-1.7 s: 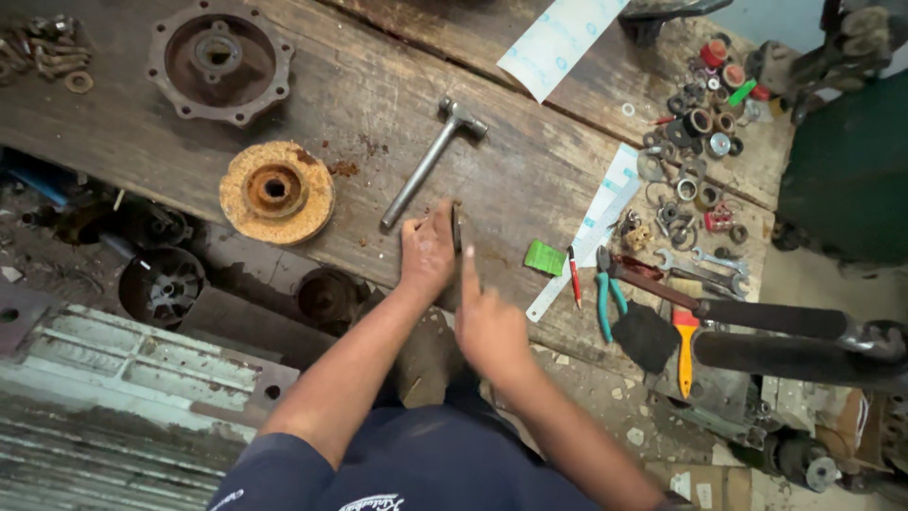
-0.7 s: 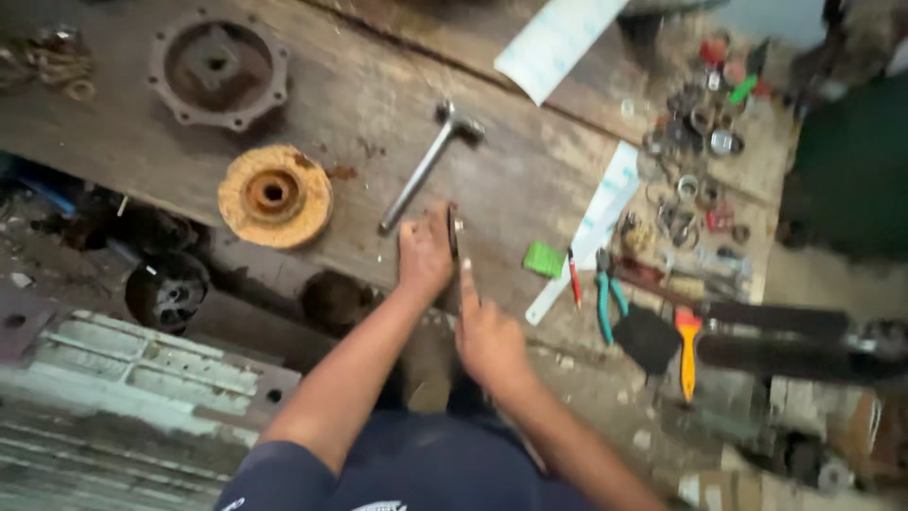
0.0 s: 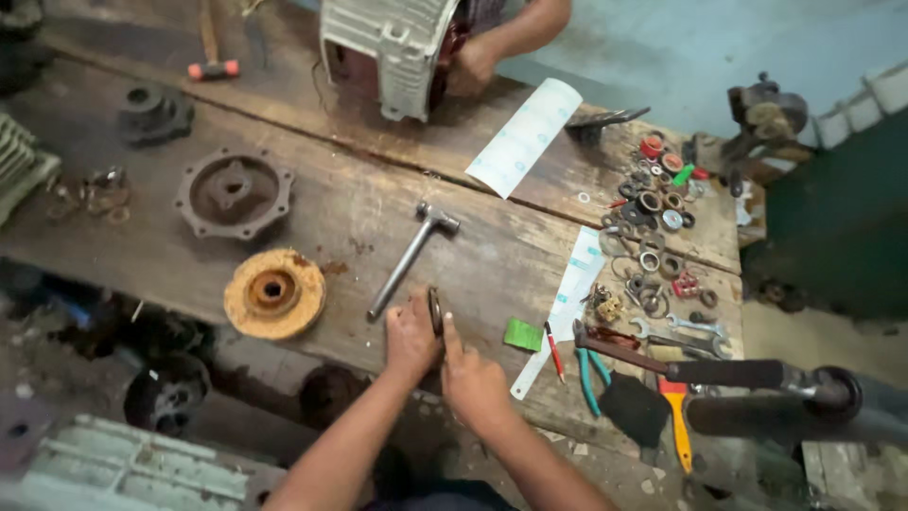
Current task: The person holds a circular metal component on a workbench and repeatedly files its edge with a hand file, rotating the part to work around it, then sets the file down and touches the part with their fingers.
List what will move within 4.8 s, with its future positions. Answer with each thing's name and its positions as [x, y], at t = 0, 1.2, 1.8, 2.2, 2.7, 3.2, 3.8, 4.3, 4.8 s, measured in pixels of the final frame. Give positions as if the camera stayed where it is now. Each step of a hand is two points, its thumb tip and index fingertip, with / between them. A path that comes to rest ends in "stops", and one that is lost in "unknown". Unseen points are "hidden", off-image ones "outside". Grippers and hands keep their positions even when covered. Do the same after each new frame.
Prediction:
small round metal flange: [434, 309] [423, 313] [439, 314] [437, 317] [437, 321] [437, 324] stops
flat metal hand file: [450, 348] [447, 359] [452, 365] [451, 363] [451, 361] [455, 382] [451, 371] [451, 385] [505, 387]
left hand: [446, 317]/[428, 282] [437, 326]/[414, 282] [448, 322]/[431, 285] [444, 319]/[430, 285] [445, 325]/[427, 294] [444, 326]/[428, 295] [445, 331]/[426, 298] [445, 334]/[427, 295] [460, 342]/[432, 297]
right hand: [451, 382]/[456, 336] [444, 375]/[448, 327] [453, 387]/[460, 339] [449, 386]/[455, 339] [450, 388]/[456, 342] [449, 393]/[453, 343] [448, 391]/[451, 342] [447, 386]/[450, 339] [494, 393]/[509, 349]

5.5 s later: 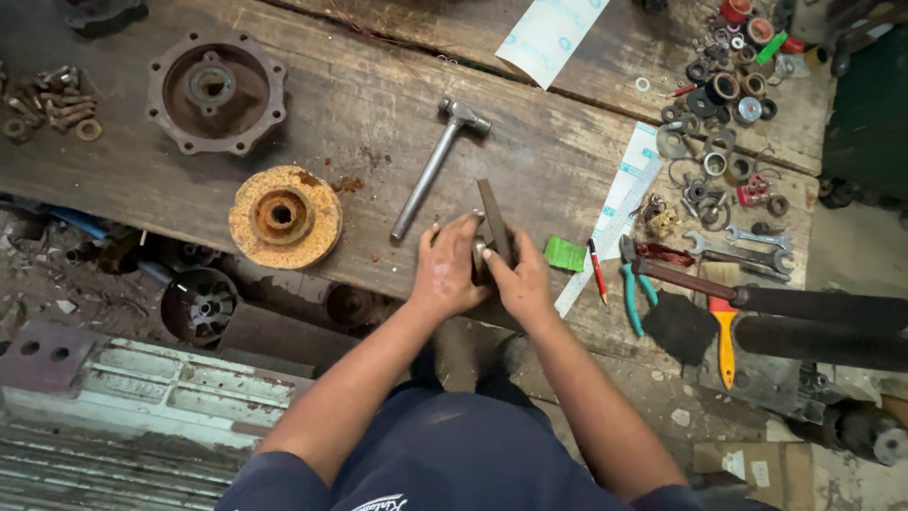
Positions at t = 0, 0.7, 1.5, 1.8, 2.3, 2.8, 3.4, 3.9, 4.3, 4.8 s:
small round metal flange: [480, 260] [479, 261] [476, 258] [474, 254] [473, 256] [474, 256] [473, 252] [485, 242] [482, 239] [474, 256]
flat metal hand file: [502, 248] [499, 306] [503, 320] [501, 314] [497, 312] [496, 295] [496, 296] [514, 286] [531, 284] [520, 281]
left hand: [488, 277]/[473, 214] [498, 274]/[471, 214] [494, 281]/[465, 219] [492, 276]/[462, 216] [489, 280]/[461, 215] [492, 269]/[465, 209] [491, 270]/[464, 208] [495, 258]/[483, 213] [496, 236]/[487, 214] [487, 254]/[478, 221]
right hand: [487, 253]/[500, 225] [500, 315]/[499, 272] [509, 332]/[499, 280] [507, 324]/[495, 276] [508, 326]/[496, 278] [511, 324]/[500, 275] [510, 317]/[499, 269] [512, 286]/[515, 246] [519, 293]/[530, 246] [505, 282]/[522, 238]

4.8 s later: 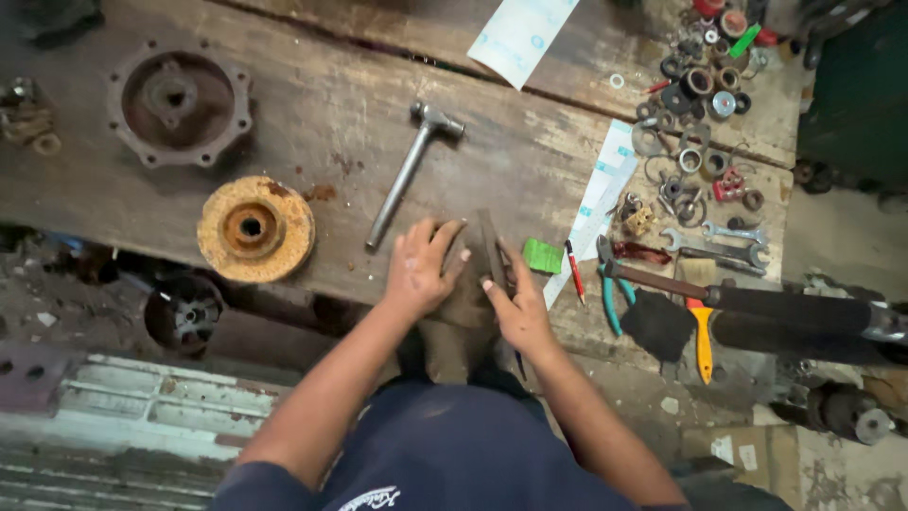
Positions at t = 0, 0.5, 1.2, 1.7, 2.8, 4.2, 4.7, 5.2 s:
flat metal hand file: [501, 281] [476, 257] [471, 297] [459, 285] [474, 306] [470, 281] [470, 274] [470, 282]
left hand: [466, 256]/[456, 222] [476, 281]/[451, 219] [463, 257]/[445, 217] [461, 253]/[437, 215] [461, 253]/[445, 216] [465, 258]/[445, 216] [463, 247]/[444, 213] [466, 251]/[443, 217]
right hand: [486, 283]/[501, 238] [459, 269]/[470, 217] [474, 318]/[475, 271] [473, 318]/[468, 264] [480, 320]/[472, 265] [478, 309]/[476, 257] [475, 304]/[476, 255] [477, 311]/[470, 255]

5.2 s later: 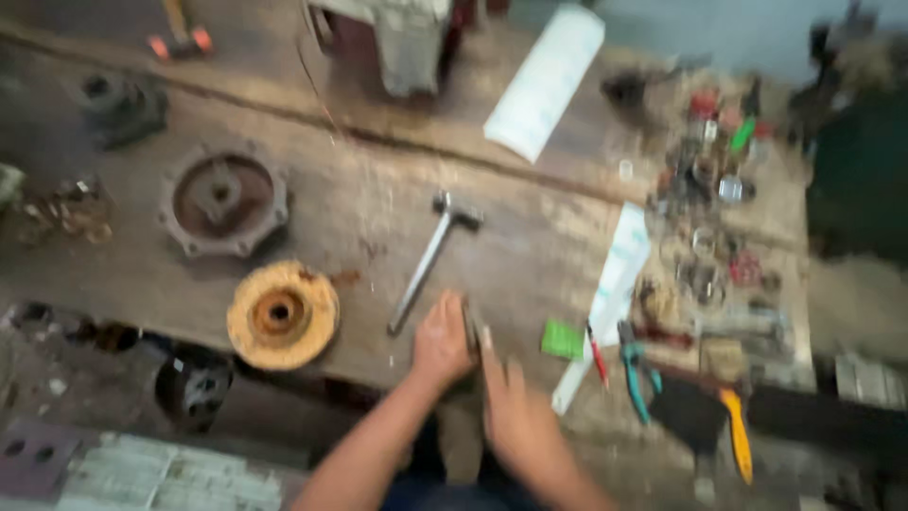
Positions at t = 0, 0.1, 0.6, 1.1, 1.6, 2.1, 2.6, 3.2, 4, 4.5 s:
small round metal flange: [470, 324] [466, 324] [465, 318] [463, 320] [464, 316] [472, 329] [471, 335] [467, 342] stops
flat metal hand file: [488, 363] [479, 354] [478, 351] [485, 369] [558, 377] [498, 325] [511, 353] [494, 399] [486, 380] [492, 395]
left hand: [483, 329]/[460, 296] [477, 328]/[459, 299] [476, 324]/[453, 286] [478, 324]/[459, 288] [487, 331]/[463, 293] [487, 355]/[464, 305] [483, 348]/[468, 307] stops
right hand: [495, 393]/[488, 337] [493, 388]/[488, 335] [489, 398]/[488, 341] [487, 394]/[485, 336] [546, 383]/[564, 340] [480, 338]/[493, 295] [503, 363]/[516, 319] [496, 428]/[498, 371] [485, 413]/[488, 355] [491, 426]/[494, 366]

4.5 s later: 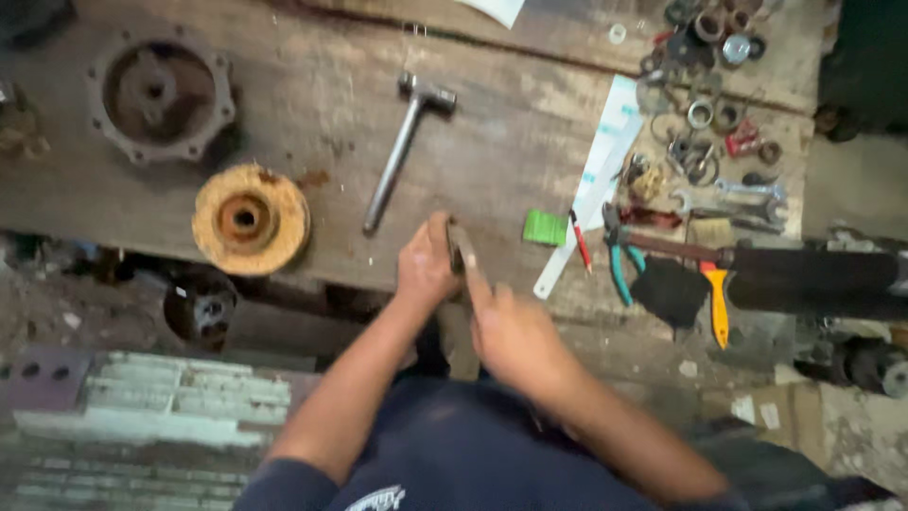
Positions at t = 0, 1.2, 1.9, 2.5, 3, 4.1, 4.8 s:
small round metal flange: [454, 247] [450, 239] [456, 235] [459, 241] [454, 241] [451, 241] [448, 225]
flat metal hand file: [477, 288] [467, 269] [528, 297] [486, 283] [480, 282] [479, 286] [473, 268]
left hand: [468, 245]/[446, 211] [467, 250]/[442, 207] [469, 250]/[447, 209] [466, 249]/[453, 211] [462, 246]/[447, 212] [459, 243]/[444, 208] [469, 230]/[438, 190]
right hand: [478, 317]/[478, 260] [471, 302]/[473, 252] [523, 296]/[520, 244] [487, 315]/[485, 260] [478, 304]/[480, 255] [484, 311]/[479, 259] [477, 294]/[472, 240]

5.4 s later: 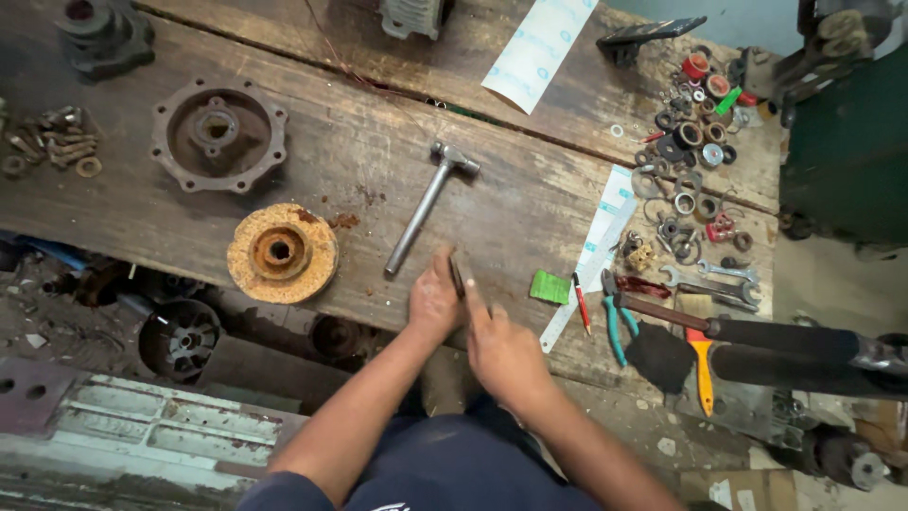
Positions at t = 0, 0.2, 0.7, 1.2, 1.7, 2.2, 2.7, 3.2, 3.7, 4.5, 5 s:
flat metal hand file: [474, 312] [474, 315] [476, 324] [471, 311] [473, 322] [469, 328] [467, 313] [470, 317] [523, 323] [492, 338] [484, 338]
left hand: [475, 282]/[448, 239] [473, 279]/[450, 239] [473, 296]/[450, 250] [469, 293]/[447, 251] [470, 290]/[448, 248] [463, 281]/[443, 245] [463, 290]/[439, 251] [466, 289]/[441, 252] [464, 292]/[444, 255] [471, 299]/[457, 262] [468, 307]/[452, 264]
right hand: [472, 334]/[476, 288] [475, 341]/[475, 291] [474, 347]/[475, 296] [471, 345]/[477, 293] [470, 345]/[474, 295] [466, 343]/[469, 291] [466, 342]/[471, 296] [469, 337]/[474, 286] [512, 333]/[529, 283] [486, 356]/[489, 307] [484, 361]/[480, 305]

